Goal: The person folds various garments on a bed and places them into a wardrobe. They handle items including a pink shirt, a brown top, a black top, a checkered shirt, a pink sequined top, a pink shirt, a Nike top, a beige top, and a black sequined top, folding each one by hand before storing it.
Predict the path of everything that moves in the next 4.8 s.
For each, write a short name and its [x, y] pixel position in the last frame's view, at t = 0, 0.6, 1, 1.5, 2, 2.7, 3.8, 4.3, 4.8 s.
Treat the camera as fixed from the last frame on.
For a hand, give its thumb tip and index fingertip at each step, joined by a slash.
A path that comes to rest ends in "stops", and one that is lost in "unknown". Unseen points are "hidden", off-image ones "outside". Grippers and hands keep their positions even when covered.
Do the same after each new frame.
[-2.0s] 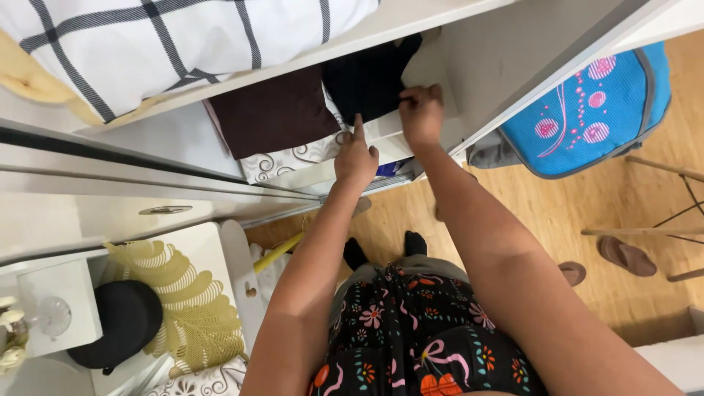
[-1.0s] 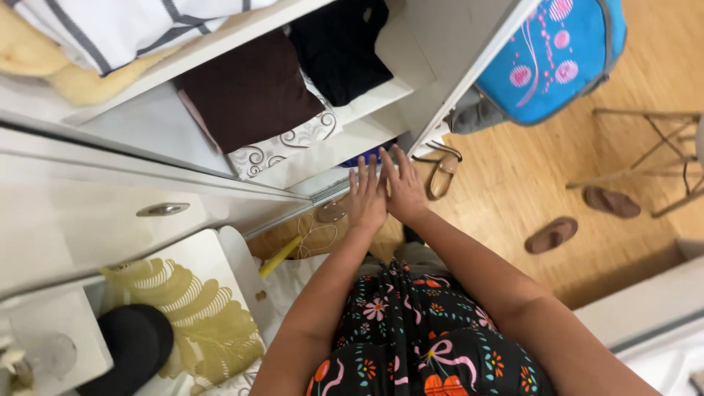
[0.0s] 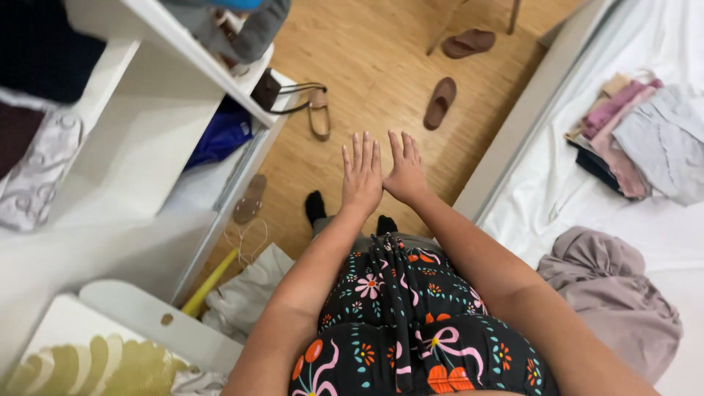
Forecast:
white checkered shirt: [667, 145] [667, 145] [667, 145] [667, 145] [667, 145] [667, 145] outside outside outside
left hand: [374, 170]/[374, 139] [451, 178]/[473, 154] [475, 203]/[503, 184] [534, 211]/[566, 190] [590, 217]/[629, 208] [655, 168]/[701, 157] outside outside [691, 146]/[693, 154]
right hand: [377, 171]/[392, 130] [450, 183]/[489, 160] [469, 204]/[512, 196] [531, 212]/[577, 200] [597, 224]/[646, 214] [658, 193]/outside outside outside [682, 241]/[669, 220]

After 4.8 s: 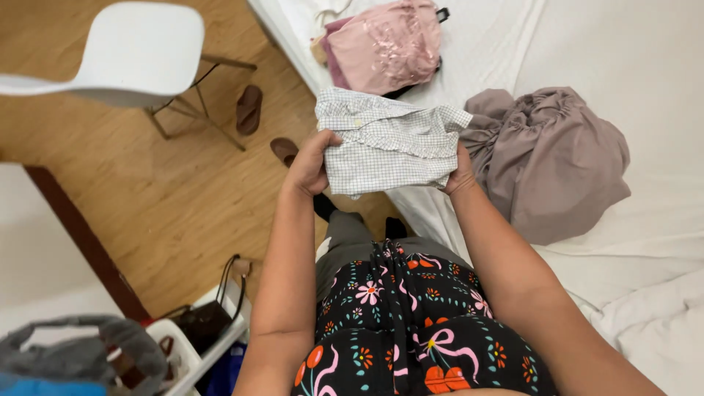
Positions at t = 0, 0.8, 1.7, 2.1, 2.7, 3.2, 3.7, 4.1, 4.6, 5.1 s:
white checkered shirt: [389, 143] [268, 213] [240, 280] [232, 328] outside outside outside outside outside outside
left hand: [337, 137]/[349, 131] [195, 250]/[203, 248] [201, 362]/[203, 352] outside outside outside outside outside outside outside
right hand: [448, 133]/[425, 130] [289, 187]/[274, 194] [221, 250]/[218, 264] [210, 308]/[209, 318] outside outside outside outside outside outside

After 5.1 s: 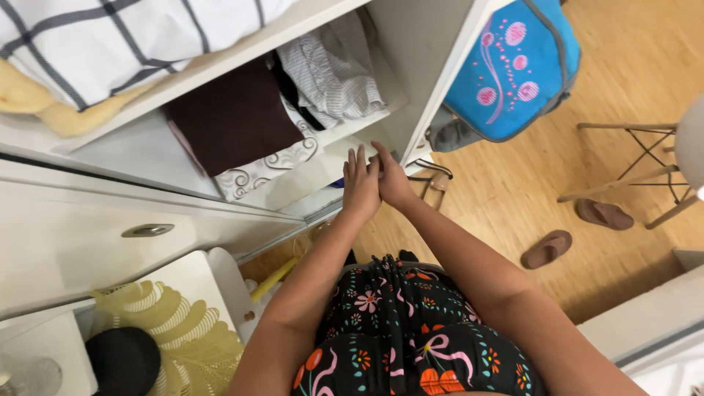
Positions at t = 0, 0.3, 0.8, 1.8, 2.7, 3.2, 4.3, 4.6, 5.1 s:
left hand: [374, 182]/[374, 154] [417, 206]/[423, 184] [485, 240]/[500, 215] [574, 374]/[613, 369] outside outside outside outside outside
right hand: [369, 172]/[375, 142] [418, 203]/[423, 171] [484, 239]/[503, 210] [572, 368]/[602, 365] outside outside outside outside outside

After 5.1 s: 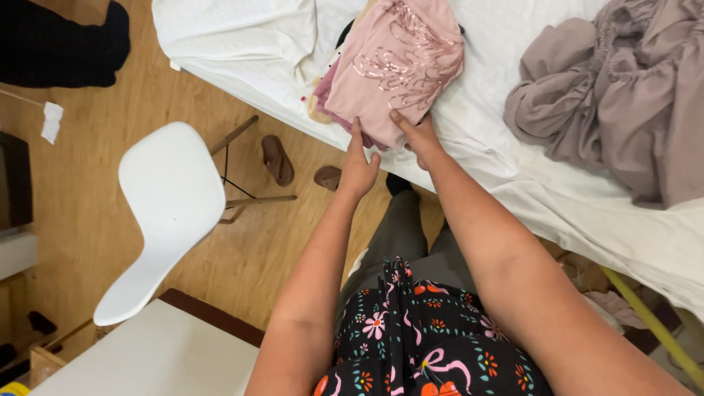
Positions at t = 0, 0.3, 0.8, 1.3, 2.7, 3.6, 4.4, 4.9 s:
pink sequined top: [396, 64] [395, 67] [387, 69] [386, 77] [513, 131] [572, 160] [580, 140] [579, 150]
stack of folded clothes with mauve shirt: [350, 101] [353, 103] [361, 106] [369, 115] [510, 172] [569, 204] [556, 204] [556, 204]
left hand: [377, 155]/[352, 117] [374, 152]/[356, 111] [361, 144]/[355, 119] [337, 113]/[316, 105] [518, 181]/[498, 180] [569, 220]/[539, 199] [581, 227]/[563, 233] [595, 242]/[580, 249]
right hand: [391, 112]/[414, 104] [393, 105]/[395, 103] [410, 104]/[410, 99] [415, 116]/[413, 118] [577, 162]/[568, 153] [657, 211]/[691, 185] [659, 216]/[656, 213] [654, 209]/[634, 194]

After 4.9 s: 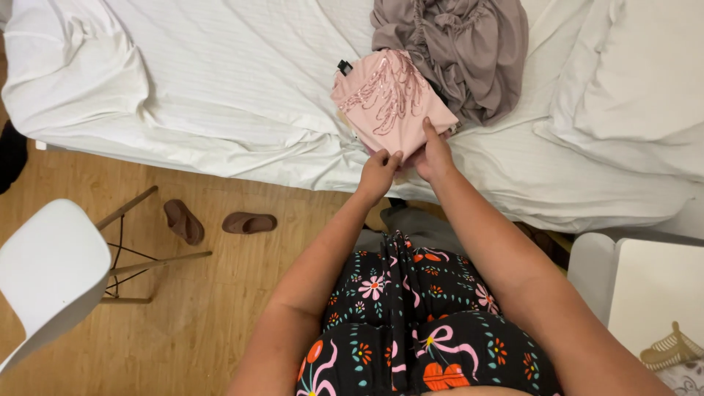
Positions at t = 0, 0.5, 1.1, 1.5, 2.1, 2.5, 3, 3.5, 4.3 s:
pink sequined top: [392, 105] [390, 118] [361, 179] [298, 294] outside outside outside outside outside
left hand: [400, 154]/[397, 166] [396, 167]/[395, 177] [312, 207]/[320, 196] [264, 314]/[284, 275] outside outside outside outside outside
right hand: [427, 119]/[422, 118] [413, 119]/[411, 109] [360, 171]/[338, 158] [288, 302]/[274, 295] outside outside outside outside outside

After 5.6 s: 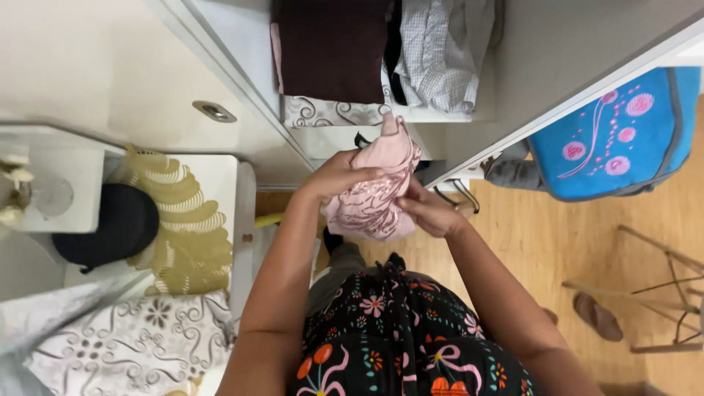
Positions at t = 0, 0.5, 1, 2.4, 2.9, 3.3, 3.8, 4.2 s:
pink sequined top: [376, 185] [326, 57] [307, 50] [343, 54] [343, 54] hidden hidden hidden
left hand: [379, 176]/[381, 165] [302, 26]/outside [271, 66]/[244, 39] [482, 239]/[501, 215] [506, 298]/[537, 293] [532, 354]/[570, 359] outside outside
right hand: [399, 201]/[393, 170] [351, 31]/[363, 15] [344, 76]/[352, 65] [481, 239]/[514, 216] [500, 301]/[540, 301] [526, 356]/[571, 366] outside outside

